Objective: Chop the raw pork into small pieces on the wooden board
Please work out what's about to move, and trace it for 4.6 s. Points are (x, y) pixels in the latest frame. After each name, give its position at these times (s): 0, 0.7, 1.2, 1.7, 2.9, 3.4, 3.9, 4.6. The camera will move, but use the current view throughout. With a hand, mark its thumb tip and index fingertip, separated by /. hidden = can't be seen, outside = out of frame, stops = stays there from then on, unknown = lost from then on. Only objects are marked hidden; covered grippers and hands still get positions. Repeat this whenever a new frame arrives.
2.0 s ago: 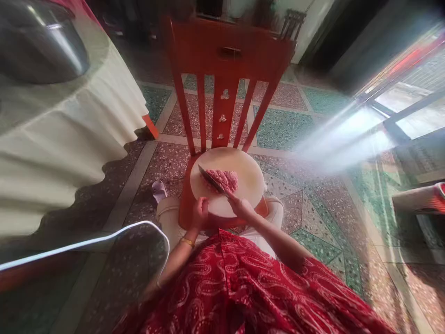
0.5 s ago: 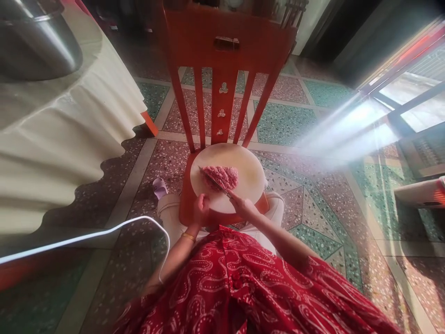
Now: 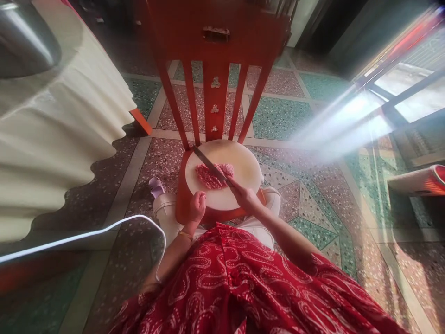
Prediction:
steel cleaver with black handle: (211, 166) (220, 174) (230, 169) (237, 176) (173, 76) outside outside (218, 161)
pile of minced pork: (213, 175) (213, 175) (213, 175) (220, 173) outside outside hidden hidden
left hand: (203, 196)/(205, 196) (202, 196)/(204, 195) (202, 193)/(204, 193) (204, 173)/(200, 167) (122, 9)/outside unknown
right hand: (232, 190)/(227, 178) (234, 189)/(229, 179) (245, 189)/(242, 183) (246, 192)/(239, 192) (167, 77)/(167, 76) outside outside/(43, 6) (236, 169)/(233, 161)

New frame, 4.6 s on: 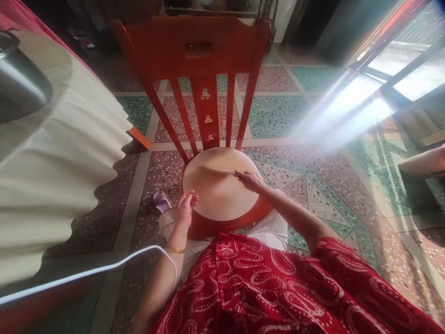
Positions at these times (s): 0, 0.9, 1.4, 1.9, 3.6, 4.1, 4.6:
steel cleaver with black handle: (219, 173) (205, 178) (233, 174) (238, 172) hidden hidden outside
left hand: (193, 194)/(193, 192) (188, 206)/(188, 204) (194, 205)/(194, 203) (197, 207)/(194, 202) unknown
right hand: (239, 179)/(235, 170) (225, 180)/(218, 175) (254, 187)/(248, 180) (251, 185)/(249, 186) outside outside outside

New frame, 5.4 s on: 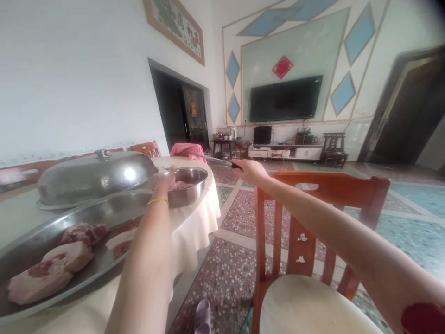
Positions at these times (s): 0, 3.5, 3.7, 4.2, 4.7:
steel cleaver with black handle: (214, 161) hidden hidden hidden outside
small chunk of raw pork: (85, 234) (87, 241) (113, 249) (192, 272) (295, 302)
left hand: (176, 168)/(173, 170) (92, 243)/(94, 233) unknown

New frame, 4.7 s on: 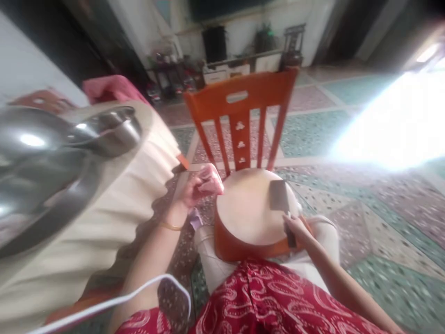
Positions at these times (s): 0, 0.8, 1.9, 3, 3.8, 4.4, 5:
steel cleaver with black handle: (280, 199) (274, 199) (264, 209) (267, 203) (245, 200) (235, 198) (258, 206)
small chunk of raw pork: (211, 180) (252, 207) (254, 203) (253, 208) (253, 207) (250, 207) (257, 204)
left hand: (204, 182)/(210, 177) (253, 211)/(250, 204) (257, 210)/(257, 208) (253, 211)/(253, 205) (255, 211)/(256, 208) stops
right hand: (279, 213)/(278, 212) (291, 225)/(291, 227) (279, 226)/(280, 225) (284, 218)/(284, 218) (263, 214)/(262, 211) (257, 213)/(250, 201) (274, 222)/(274, 219)

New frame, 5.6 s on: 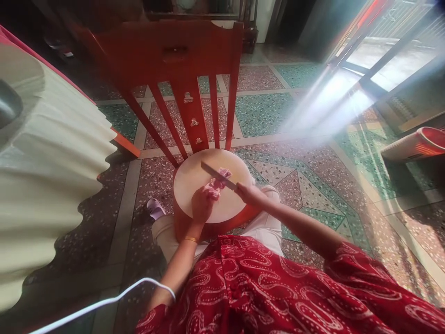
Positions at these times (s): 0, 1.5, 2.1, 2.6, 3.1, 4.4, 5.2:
steel cleaver with black handle: (219, 176) (223, 196) (221, 194) (221, 186) (205, 188) (210, 184) (204, 195)
right hand: (236, 190)/(238, 191) (237, 213)/(239, 214) (231, 205)/(234, 207) (234, 200)/(237, 201) (218, 202)/(222, 202) (222, 195)/(223, 193) (218, 205)/(220, 202)

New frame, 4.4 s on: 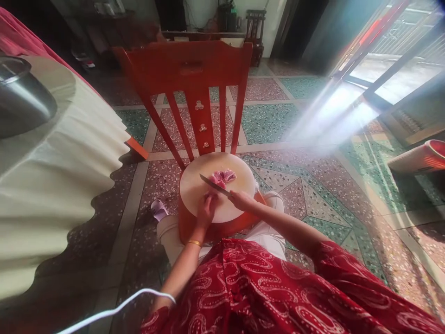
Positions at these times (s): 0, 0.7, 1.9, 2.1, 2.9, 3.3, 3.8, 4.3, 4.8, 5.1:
steel cleaver with black handle: (215, 186) (209, 196) (225, 190) (223, 196) (215, 194) (210, 201) (210, 198) (212, 197) (202, 197) (205, 198)
small chunk of raw pork: (213, 193) (212, 196) (213, 198) (212, 198) (206, 199) stops
right hand: (227, 197)/(228, 195) (222, 206)/(225, 204) (240, 206)/(243, 209) (239, 211)/(241, 213) (229, 205)/(229, 203) (227, 213)/(225, 212) (224, 208)/(223, 209) (230, 209)/(230, 210) (220, 207)/(219, 208) (225, 208)/(222, 208)

